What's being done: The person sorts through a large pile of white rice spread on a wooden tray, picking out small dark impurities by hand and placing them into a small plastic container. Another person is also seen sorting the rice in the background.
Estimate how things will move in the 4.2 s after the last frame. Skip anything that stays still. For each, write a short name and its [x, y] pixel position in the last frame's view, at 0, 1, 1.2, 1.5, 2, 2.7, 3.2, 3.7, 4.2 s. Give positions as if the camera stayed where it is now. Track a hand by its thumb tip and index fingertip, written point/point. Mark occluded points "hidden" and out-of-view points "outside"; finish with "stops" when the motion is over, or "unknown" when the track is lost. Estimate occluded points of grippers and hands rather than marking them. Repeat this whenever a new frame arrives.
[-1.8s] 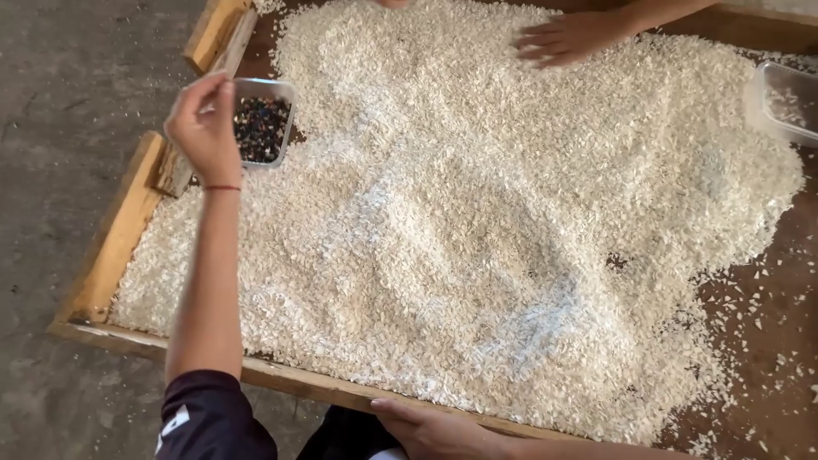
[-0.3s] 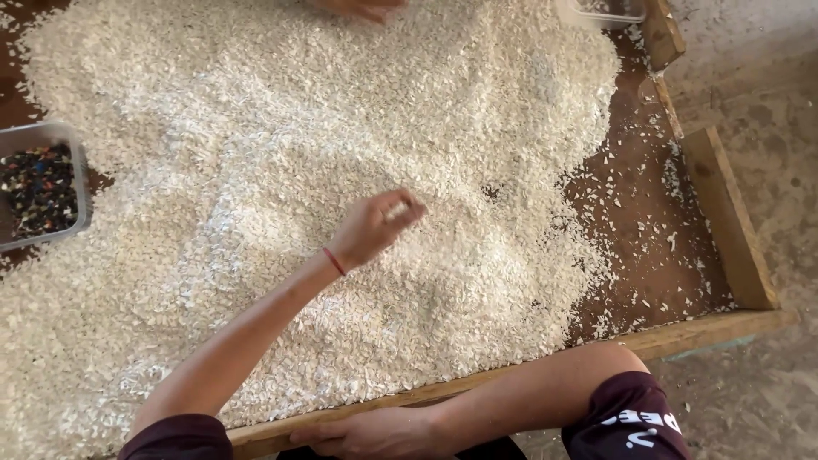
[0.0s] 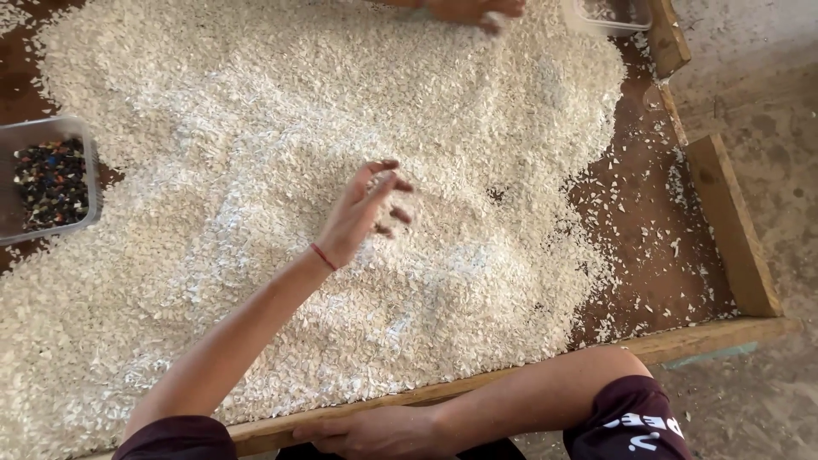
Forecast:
left hand: [393, 178]/[404, 169] [428, 251]/[438, 249] [405, 213]/[424, 208] [356, 187]/[407, 184] [445, 307]/[455, 281] [442, 307]/[452, 289] [442, 302]/[450, 289] [457, 304]/[458, 281] [450, 305]/[459, 285]
right hand: [355, 458]/[337, 449] [354, 449]/[338, 442] [356, 448]/[341, 443] [355, 449]/[337, 444] [358, 443]/[336, 438] stops

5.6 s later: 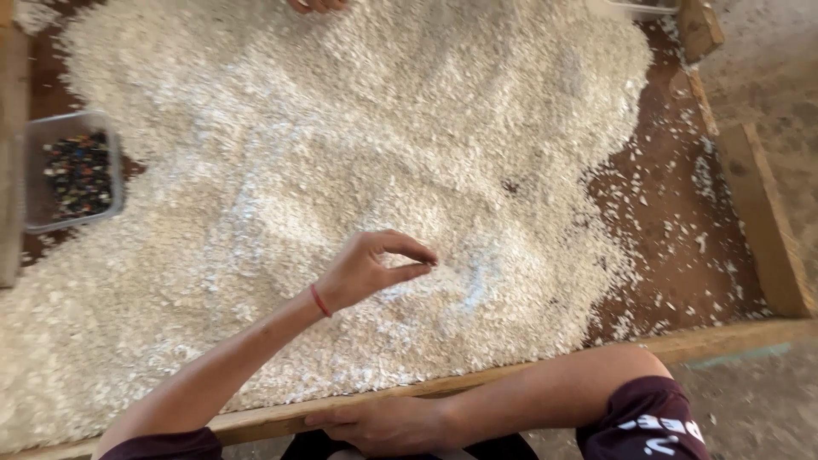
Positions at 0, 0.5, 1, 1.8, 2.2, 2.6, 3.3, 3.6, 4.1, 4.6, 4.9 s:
left hand: [430, 276]/[437, 265] [86, 159]/[77, 142] [30, 183]/[20, 167] [449, 344]/[466, 284] [383, 269]/[393, 248] [333, 261]/[324, 205] [352, 323]/[357, 250] [361, 331]/[377, 264] [326, 249]/[320, 238] [341, 263]/[318, 238] [385, 302]/[374, 240]
right hand: [371, 432]/[354, 430] [370, 435]/[358, 422] [373, 432]/[344, 419] [352, 439]/[318, 435] [354, 428]/[348, 423] [345, 448]/[333, 447] [398, 317]/[378, 311] [433, 235]/[413, 229] [412, 367]/[365, 301] [416, 306]/[393, 294] [441, 199]/[443, 170]

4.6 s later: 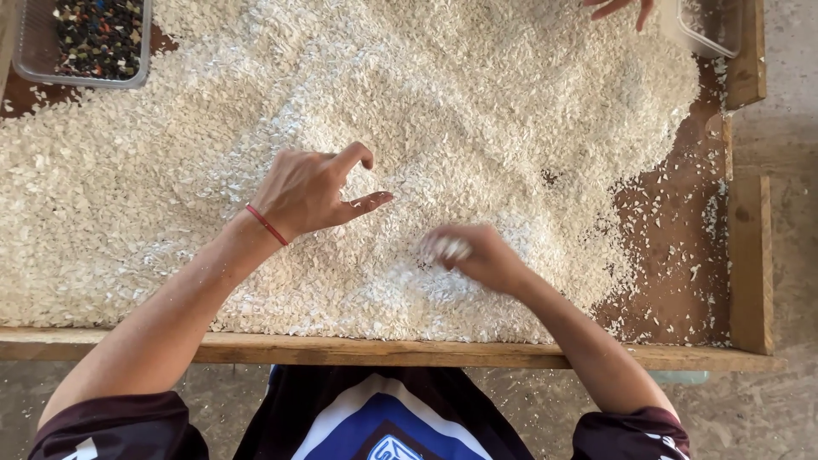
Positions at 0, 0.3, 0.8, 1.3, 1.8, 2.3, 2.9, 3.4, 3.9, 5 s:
small dark impurity: hidden hidden [450, 257] [444, 247] [427, 237] [409, 207] hidden hidden hidden hidden
handful of white rice: hidden hidden hidden hidden hidden hidden hidden hidden [511, 226] [524, 240]
left hand: [387, 205]/[365, 175] [419, 256]/[417, 192] [413, 302]/[418, 261] [411, 296]/[413, 261] [421, 249]/[422, 243] [401, 222]/[408, 212] [74, 28]/[73, 16] [472, 251]/[478, 226] [480, 243]/[497, 221] [526, 235]/[486, 240]
right hand: [438, 269]/[417, 252] [511, 166]/[508, 139] [450, 263]/[446, 247] [448, 255]/[441, 247] [436, 243]/[435, 237] [435, 227]/[431, 233] [439, 235]/[439, 231] [548, 216]/[541, 204] [520, 249]/[506, 225] [543, 235]/[535, 244]

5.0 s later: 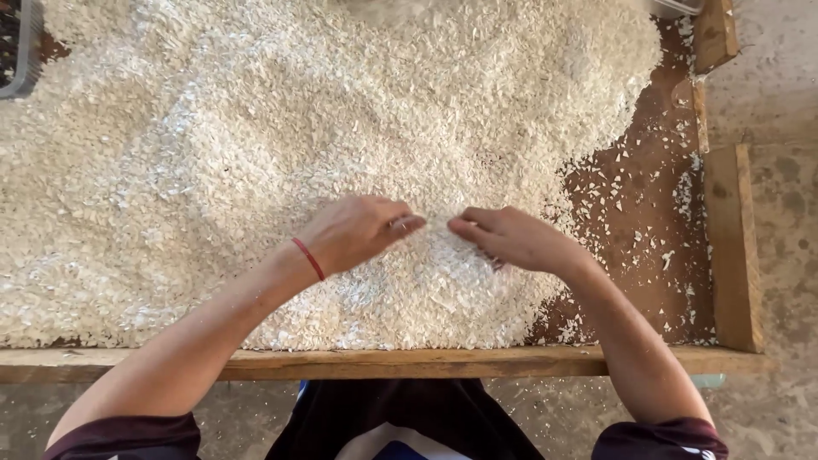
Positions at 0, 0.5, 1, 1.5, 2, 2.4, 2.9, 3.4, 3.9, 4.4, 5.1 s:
handful of white rice: [435, 230] [432, 252] [389, 215] [382, 281] [377, 307] [392, 302] [400, 253] [377, 197] [408, 238] [417, 224] [398, 240]
left hand: [423, 223]/[396, 233] [428, 214]/[431, 229] [359, 147]/[432, 203] [390, 197]/[348, 249] [412, 276]/[392, 281] [410, 251]/[400, 265] [382, 186]/[423, 236] [335, 141]/[413, 196] [385, 209]/[329, 250] [400, 185]/[424, 208] [395, 256]/[425, 215]
right hand: [449, 223]/[458, 236] [427, 262]/[419, 237] [480, 259]/[474, 242] [438, 330]/[415, 286] [402, 323]/[388, 292] [420, 298]/[410, 260] [441, 244]/[434, 238] [479, 183]/[436, 203] [424, 250]/[437, 225] [434, 224]/[445, 204] [392, 360]/[362, 309]

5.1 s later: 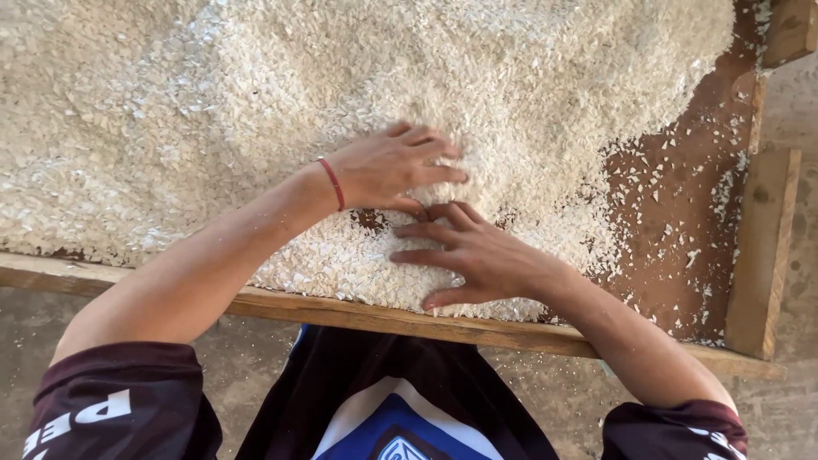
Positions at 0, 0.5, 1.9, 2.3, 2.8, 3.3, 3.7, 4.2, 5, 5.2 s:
handful of white rice: [435, 194] hidden [436, 270] [467, 160] [463, 161] [526, 150] [580, 141] hidden hidden hidden
left hand: [429, 211]/[467, 172] [395, 122]/[415, 106] [414, 312]/[399, 283] [459, 202]/[444, 177] [438, 143]/[451, 111] [457, 200]/[474, 141] [440, 302]/[492, 223] [447, 171]/[444, 162] [432, 158]/[452, 105] [435, 143]/[431, 73]
right hand: [419, 315]/[390, 260] [460, 227]/[440, 210] [444, 304]/[431, 242] [486, 210]/[485, 165] [460, 203]/[472, 132] [465, 217]/[430, 217] [644, 99]/[587, 70] [498, 140]/[509, 100] [422, 263]/[395, 219] [470, 186]/[487, 117]

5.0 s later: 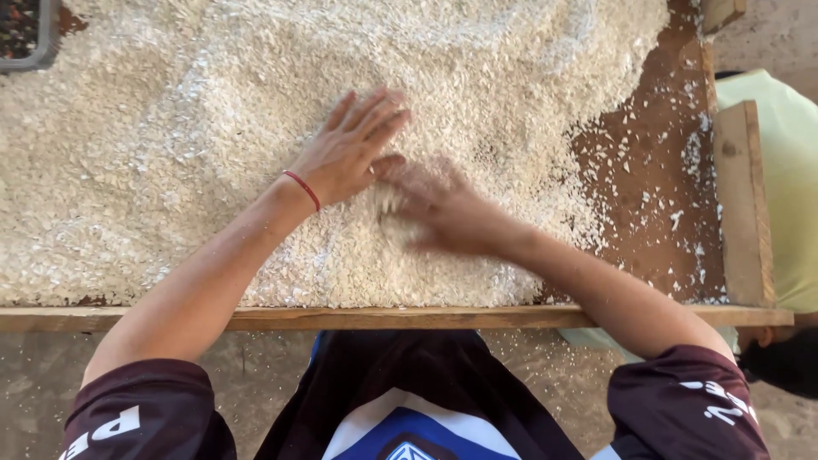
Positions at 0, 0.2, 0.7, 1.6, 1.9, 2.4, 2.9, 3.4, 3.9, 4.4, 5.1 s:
left hand: [401, 161]/[411, 112] [401, 147]/[388, 88] [394, 139]/[393, 85] [398, 151]/[362, 91] [476, 310]/[495, 239] [389, 168]/[368, 93] [306, 94]/[238, 35] [393, 167]/[351, 86] [443, 237]/[427, 141] [414, 220]/[425, 141] [306, 87]/[261, 36]
right hand: [406, 257]/[376, 221] [435, 177]/[442, 116] [413, 227]/[388, 195] [446, 169]/[452, 112] [451, 161]/[458, 105] [448, 163]/[461, 111] [398, 265]/[364, 204] [441, 159]/[446, 100] [466, 126]/[474, 81] [433, 166]/[442, 116] [414, 297]/[378, 277]

